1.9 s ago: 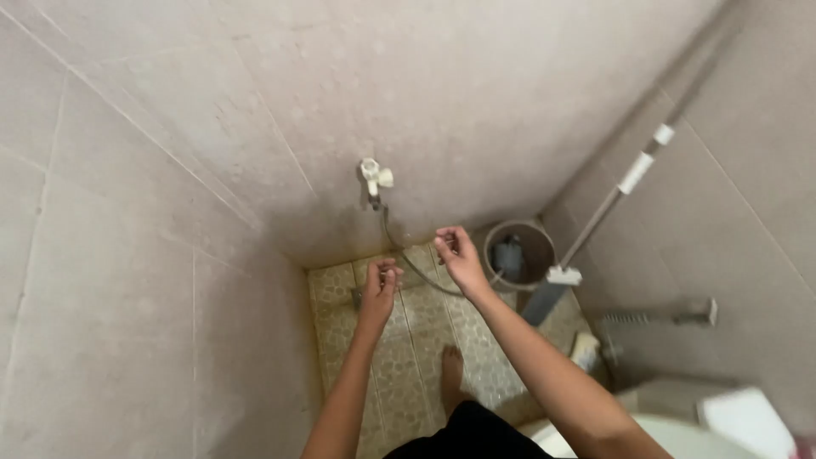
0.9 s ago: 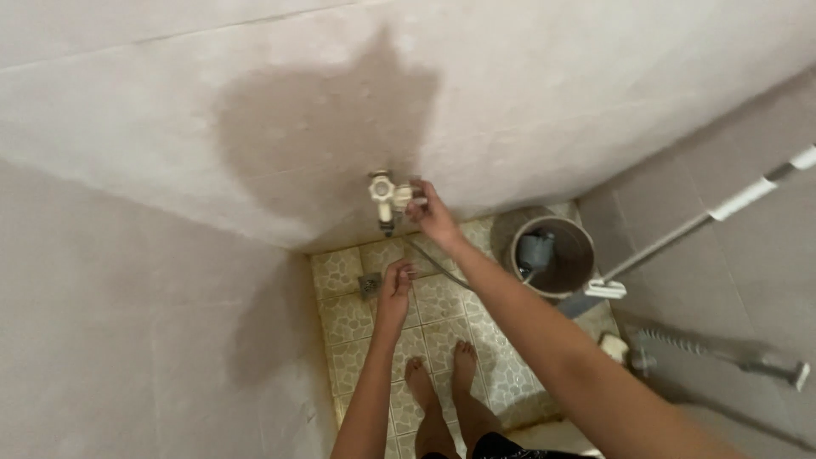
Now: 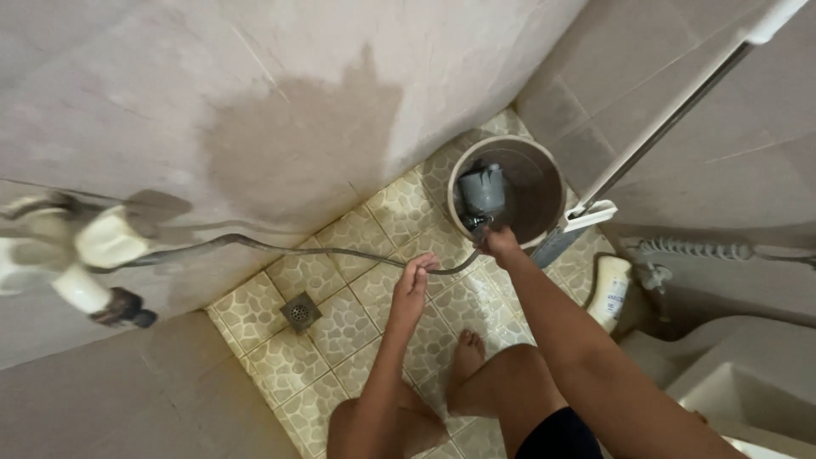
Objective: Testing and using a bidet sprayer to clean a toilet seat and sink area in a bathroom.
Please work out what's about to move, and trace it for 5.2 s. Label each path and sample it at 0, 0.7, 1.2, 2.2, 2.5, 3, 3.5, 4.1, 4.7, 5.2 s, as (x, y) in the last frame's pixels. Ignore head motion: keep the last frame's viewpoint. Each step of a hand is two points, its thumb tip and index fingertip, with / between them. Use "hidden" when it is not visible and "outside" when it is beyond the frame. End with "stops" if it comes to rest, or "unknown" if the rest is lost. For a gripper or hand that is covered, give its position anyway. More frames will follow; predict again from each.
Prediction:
chrome shower head with hose: (479, 222) (490, 218) (371, 232) outside outside outside outside outside outside outside
cream plastic faucet knob: (112, 238) (112, 238) (112, 238) (112, 238) (112, 238) (83, 225) (39, 249) (39, 249) (39, 249) (61, 239)
left hand: (424, 267)/(431, 256) (449, 259)/(441, 251) (369, 282)/(372, 279) outside outside outside outside outside outside outside
right hand: (483, 226)/(482, 230) (461, 300)/(467, 283) (361, 397)/(353, 368) (22, 458)/(40, 452) (74, 292)/(101, 264) (94, 214)/(88, 198) (128, 244)/(155, 252) outside outside outside

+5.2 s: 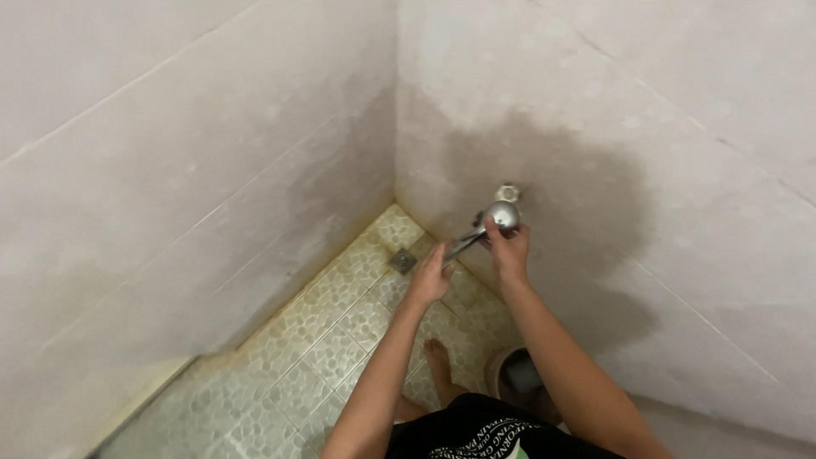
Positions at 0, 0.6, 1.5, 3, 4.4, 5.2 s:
chrome shower head with hose: (500, 218) (455, 234) (539, 193) (524, 202) hidden hidden
left hand: (452, 267)/(450, 237) (447, 267)/(440, 252) (491, 212)/(512, 188) (365, 290)/(365, 284) outside outside
right hand: (490, 217)/(505, 218) (514, 212)/(518, 207) (527, 209)/(552, 191) (440, 247)/(439, 246) outside outside

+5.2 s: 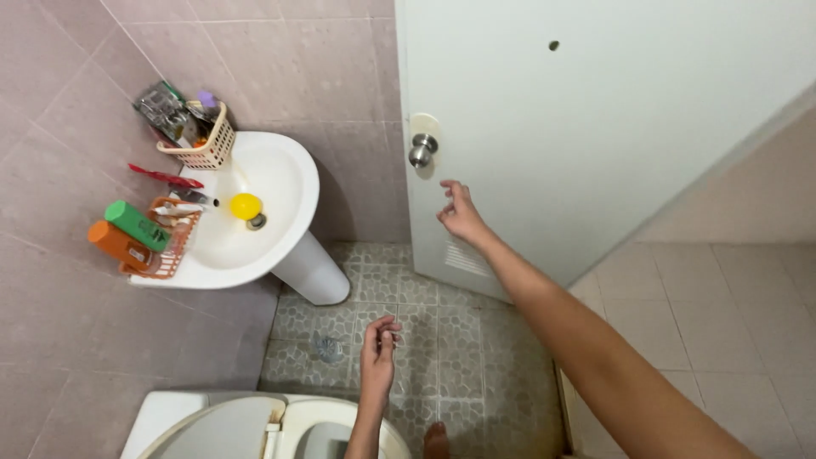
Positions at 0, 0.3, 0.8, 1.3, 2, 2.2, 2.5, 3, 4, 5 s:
white door with metal knob: (555, 128) (548, 118) (549, 128) (564, 188) (609, 286) (627, 308) (696, 361) outside outside outside
left hand: (386, 330)/(391, 319) (381, 315)/(387, 305) (386, 321)/(391, 311) (413, 368)/(417, 352) (479, 393)/(493, 350) (510, 414)/(527, 378) outside/(592, 433) outside outside/(676, 427) outside/(719, 451)
right hand: (442, 213)/(442, 184) (422, 179)/(420, 138) (434, 202)/(422, 162) (451, 294)/(441, 258) (540, 420)/(572, 359) (534, 432)/(589, 400) outside outside outside outside

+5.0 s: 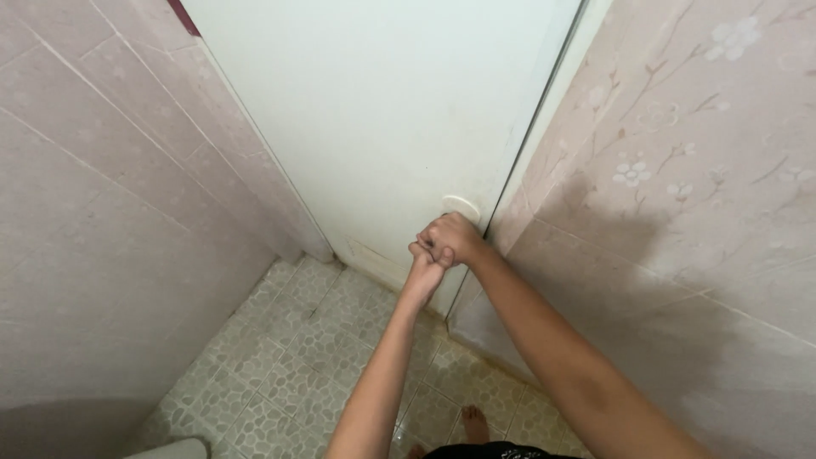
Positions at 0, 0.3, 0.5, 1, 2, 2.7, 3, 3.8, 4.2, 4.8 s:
left hand: (453, 245)/(427, 240) (446, 257)/(419, 241) (412, 270)/(408, 259) (528, 344)/(534, 330) outside outside outside outside outside outside
right hand: (427, 246)/(432, 244) (417, 236)/(425, 239) (444, 244)/(439, 232) (579, 345)/(567, 348) outside outside outside outside outside outside

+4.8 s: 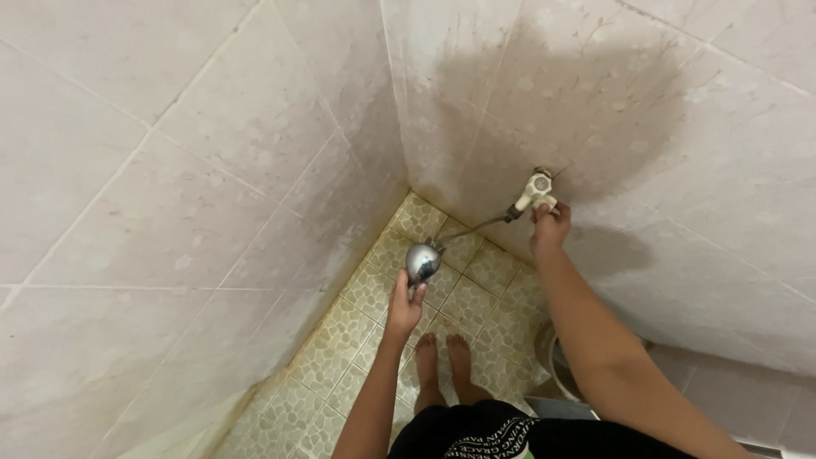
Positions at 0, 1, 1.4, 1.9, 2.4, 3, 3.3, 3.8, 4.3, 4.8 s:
chrome shower head with hose: (422, 263) (433, 264) (432, 260) (421, 248) (415, 257) (387, 248) (399, 239) (461, 231) (459, 239) (394, 274)
left hand: (424, 284)/(412, 272) (433, 285)/(424, 271) (432, 283)/(422, 274) (424, 276)/(412, 257) (423, 282)/(408, 262) (399, 270)/(380, 253) (409, 264)/(393, 245) (463, 257)/(452, 235) (466, 264)/(450, 246) (415, 290)/(390, 282)
right hand: (545, 202)/(552, 199) (500, 232)/(494, 231) (452, 235)/(428, 243) (422, 265)/(420, 262) (427, 265)/(421, 258) (402, 258)/(397, 259) (414, 250)/(410, 243) (531, 207)/(543, 203) (540, 201)/(541, 199) (418, 270)/(409, 262)

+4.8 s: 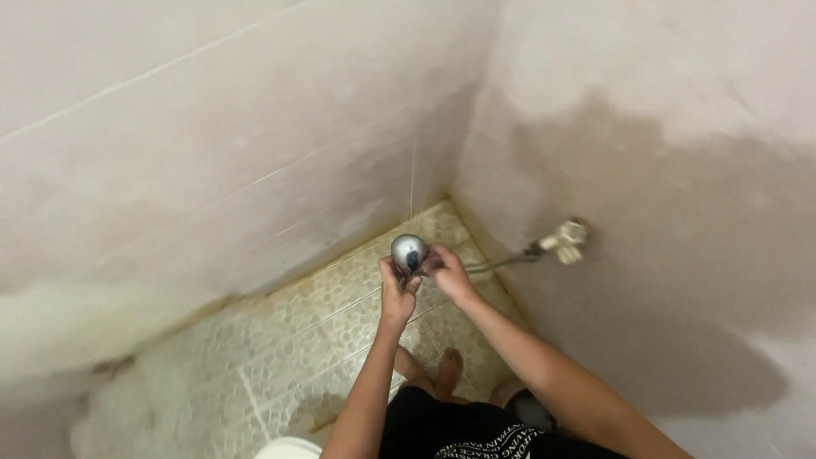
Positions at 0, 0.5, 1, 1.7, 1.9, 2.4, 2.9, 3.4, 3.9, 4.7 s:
chrome shower head with hose: (408, 252) (299, 279) (268, 356) outside outside outside outside outside outside outside
left hand: (419, 277)/(400, 258) (326, 315)/(296, 292) (310, 374)/(278, 365) outside outside outside outside outside outside outside
right hand: (428, 262)/(423, 252) (313, 288)/(306, 282) (287, 363)/(281, 363) outside outside outside outside outside outside outside

